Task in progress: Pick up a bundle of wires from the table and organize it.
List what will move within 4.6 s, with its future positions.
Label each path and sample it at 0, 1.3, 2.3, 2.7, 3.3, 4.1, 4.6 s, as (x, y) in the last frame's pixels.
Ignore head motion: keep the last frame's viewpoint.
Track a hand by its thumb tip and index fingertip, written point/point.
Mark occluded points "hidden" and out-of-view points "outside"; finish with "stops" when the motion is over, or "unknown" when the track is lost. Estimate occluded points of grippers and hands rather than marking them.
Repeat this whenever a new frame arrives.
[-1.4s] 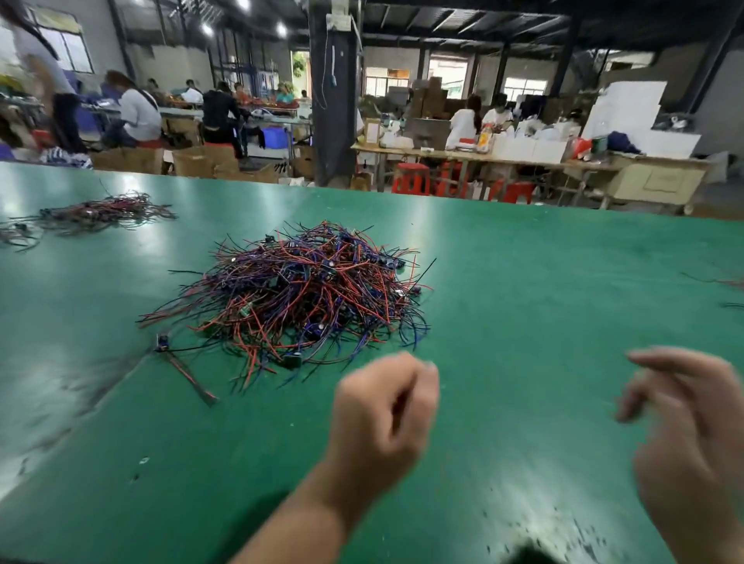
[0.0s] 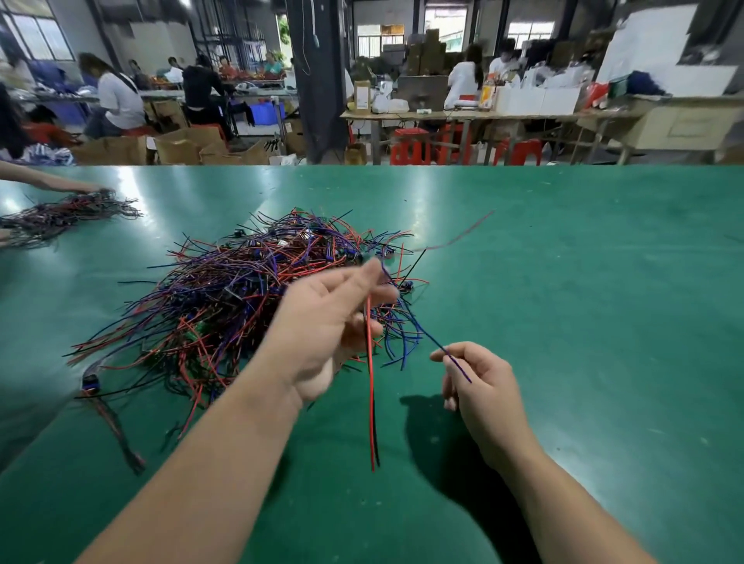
small module with colored wires: (370, 279) (432, 413) (414, 359) (421, 365) (438, 418) (426, 396) (583, 367)
left hand: (380, 264)/(386, 278) (441, 395)/(437, 410) (408, 354)/(422, 352) (442, 385)/(426, 358) (457, 427)/(451, 437) (415, 369)/(435, 401) (296, 336)/(294, 319)
right hand: (446, 361)/(430, 363) (438, 367)/(443, 369) (450, 386)/(445, 370) (443, 358)/(443, 356) (459, 350)/(467, 356) (420, 401)/(413, 387) (589, 369)/(583, 359)

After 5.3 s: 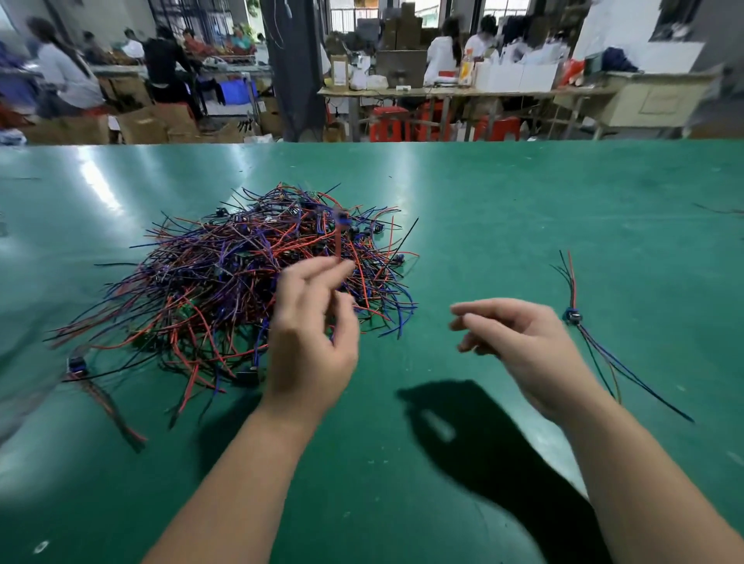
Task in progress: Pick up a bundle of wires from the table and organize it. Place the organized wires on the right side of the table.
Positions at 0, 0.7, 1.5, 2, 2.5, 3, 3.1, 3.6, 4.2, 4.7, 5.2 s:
small module with colored wires: (342, 221) (484, 299) (437, 396) (432, 395) (406, 324) (450, 362) (443, 370) (441, 434) (472, 318) (541, 331) (566, 316)
left hand: (336, 294)/(340, 261) (455, 364)/(477, 349) (454, 380)/(448, 395) (453, 388)/(452, 377) (414, 324)/(392, 332) (450, 356)/(449, 348) (453, 364)/(450, 363) (467, 422)/(455, 417) (413, 324)/(430, 345) (361, 311)/(389, 325) (364, 350)/(353, 315)
right hand: (460, 321)/(451, 316) (494, 288)/(484, 288) (445, 333)/(447, 337) (504, 297)/(495, 299) (433, 327)/(423, 323) (450, 343)/(444, 344) (437, 355)/(434, 357) (524, 293)/(528, 292) (467, 328)/(464, 316) (560, 335)/(562, 326) (548, 343)/(553, 351)

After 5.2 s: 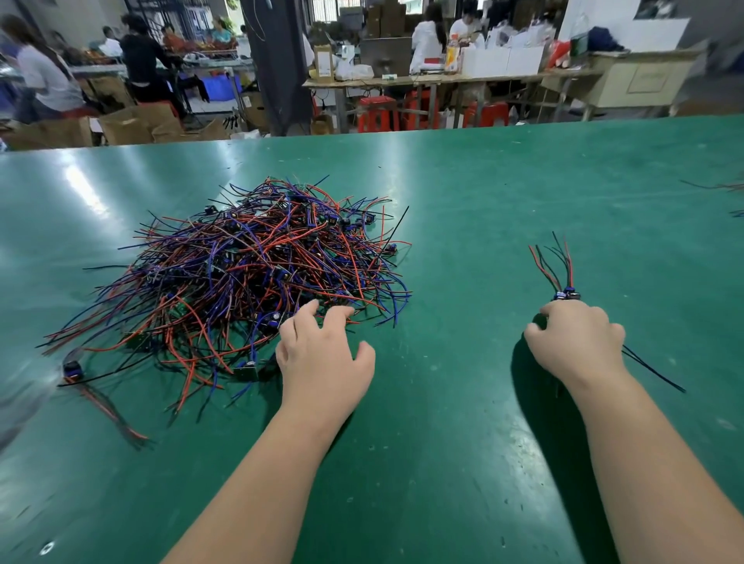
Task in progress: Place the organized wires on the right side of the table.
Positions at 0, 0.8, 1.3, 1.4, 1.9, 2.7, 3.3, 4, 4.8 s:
small module with colored wires: hidden (412, 328) (415, 297) (438, 274) (413, 294) (396, 348) (406, 365) (425, 345) (386, 296)
left hand: (360, 340)/(347, 306) (446, 385)/(460, 367) (379, 320)/(366, 284) (371, 319)/(354, 284) (406, 298)/(442, 314) (406, 317)/(366, 256) (459, 386)/(390, 248) (430, 331)/(437, 341) (375, 290)/(404, 293)
right hand: (542, 323)/(547, 331) (415, 330)/(408, 324) (441, 320)/(439, 303) (467, 301)/(466, 279) (439, 330)/(438, 307) (452, 296)/(457, 294) (406, 354)/(400, 348) (436, 319)/(430, 314) (478, 312)/(481, 300)

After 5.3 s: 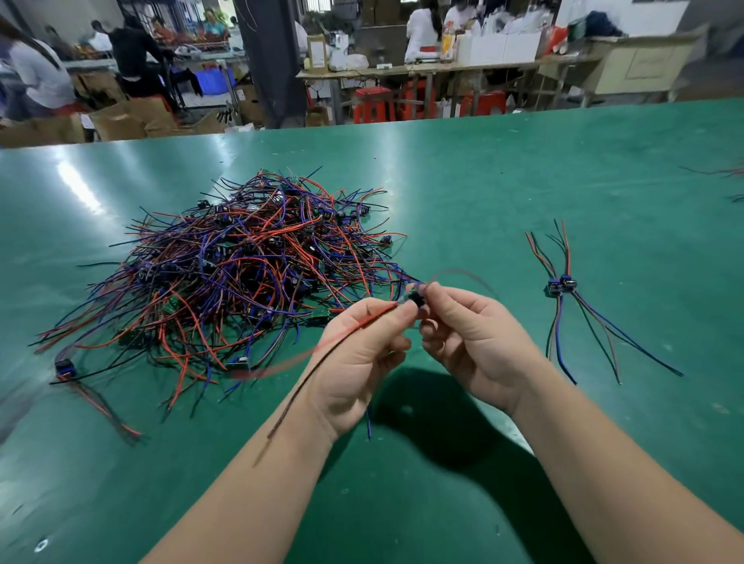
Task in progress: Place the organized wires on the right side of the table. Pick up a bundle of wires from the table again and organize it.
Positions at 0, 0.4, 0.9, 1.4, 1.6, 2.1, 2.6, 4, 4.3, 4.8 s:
small module with colored wires: (415, 298) (446, 332) (435, 381) (441, 415) (437, 367) (450, 295) (541, 301) stops
small module with colored wires: hidden hidden hidden hidden hidden hidden (355, 328) (416, 331) (431, 343) (451, 399)
left hand: (418, 312)/(412, 316) (415, 314)/(440, 323) (445, 387)/(445, 382) (446, 420)/(444, 413) (446, 371)/(439, 362) (398, 328)/(419, 311) (357, 327)/(360, 303) (434, 335)/(430, 339) (442, 348)/(437, 350) (459, 405)/(480, 389)
right hand: (426, 293)/(409, 300) (439, 304)/(440, 309) (437, 338)/(440, 338) (511, 271)/(518, 274) (528, 264)/(536, 261) (439, 306)/(440, 283) (543, 304)/(545, 306) (413, 316)/(422, 324) (432, 309)/(444, 315) (517, 265)/(518, 279)

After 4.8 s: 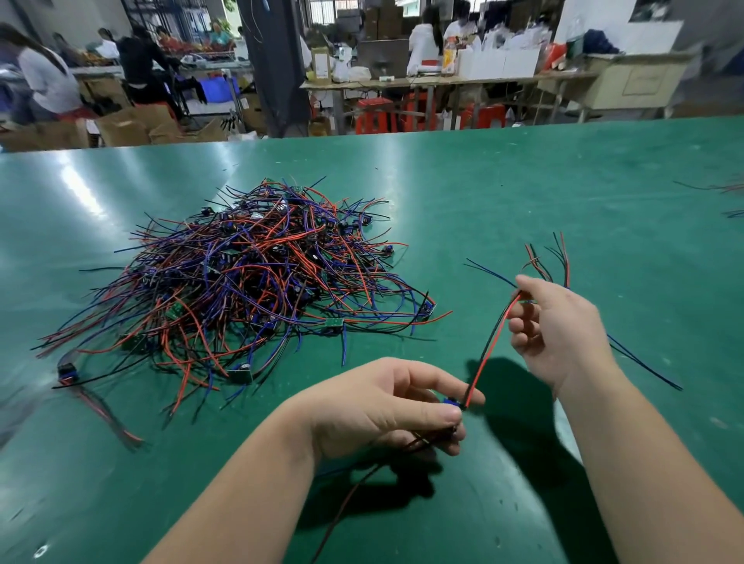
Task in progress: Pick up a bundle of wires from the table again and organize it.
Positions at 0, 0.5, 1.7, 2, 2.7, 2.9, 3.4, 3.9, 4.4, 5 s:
small module with colored wires: (451, 409) (391, 308) (434, 402) (409, 346) (512, 318) (517, 316) (539, 305) (532, 311) stops
small module with colored wires: hidden hidden hidden hidden hidden hidden hidden (343, 305) (417, 332) (439, 390)
left hand: (459, 415)/(479, 400) (394, 305)/(380, 301) (447, 407)/(436, 394) (416, 336)/(414, 339) (366, 342)/(366, 308) (362, 343)/(365, 319) (338, 331)/(338, 298) (370, 301)/(346, 277) (415, 317)/(426, 332) (455, 390)/(462, 381)
right hand: (516, 278)/(517, 291) (422, 333)/(406, 318) (521, 270)/(509, 273) (404, 361)/(409, 338) (532, 323)/(513, 308) (530, 324)/(519, 324) (539, 299)/(534, 277) (417, 361)/(396, 355) (425, 319)/(416, 319) (475, 286)/(491, 289)

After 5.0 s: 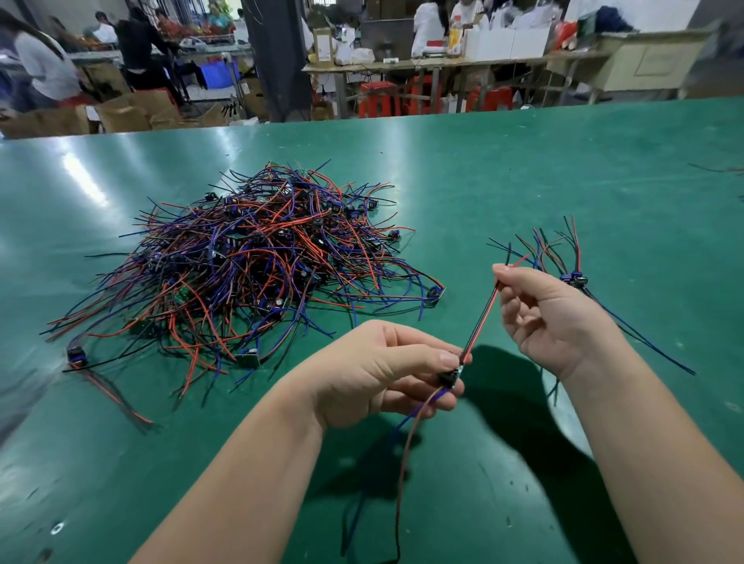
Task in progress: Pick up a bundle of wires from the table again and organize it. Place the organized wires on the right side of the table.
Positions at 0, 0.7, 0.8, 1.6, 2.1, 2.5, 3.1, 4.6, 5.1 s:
small module with colored wires: (450, 373) (405, 279) (423, 292) (436, 336) (439, 345) (443, 298) (545, 306) stops
small module with colored wires: (434, 294) (434, 294) (434, 294) (434, 294) (434, 294) (434, 294) (434, 294) (397, 298) (419, 338)
left hand: (469, 373)/(476, 364) (401, 275)/(404, 273) (421, 284)/(405, 288) (458, 337)/(448, 336) (448, 323)/(441, 330) (419, 302)/(448, 303) (370, 330)/(367, 308) (394, 272)/(414, 290) (427, 312)/(439, 339)
right hand: (487, 269)/(503, 272) (427, 308)/(414, 286) (436, 296)/(422, 280) (461, 288)/(462, 284) (513, 256)/(522, 259) (438, 305)/(440, 295) (530, 317)/(537, 310) (435, 308)/(403, 313) (422, 326)/(417, 319)

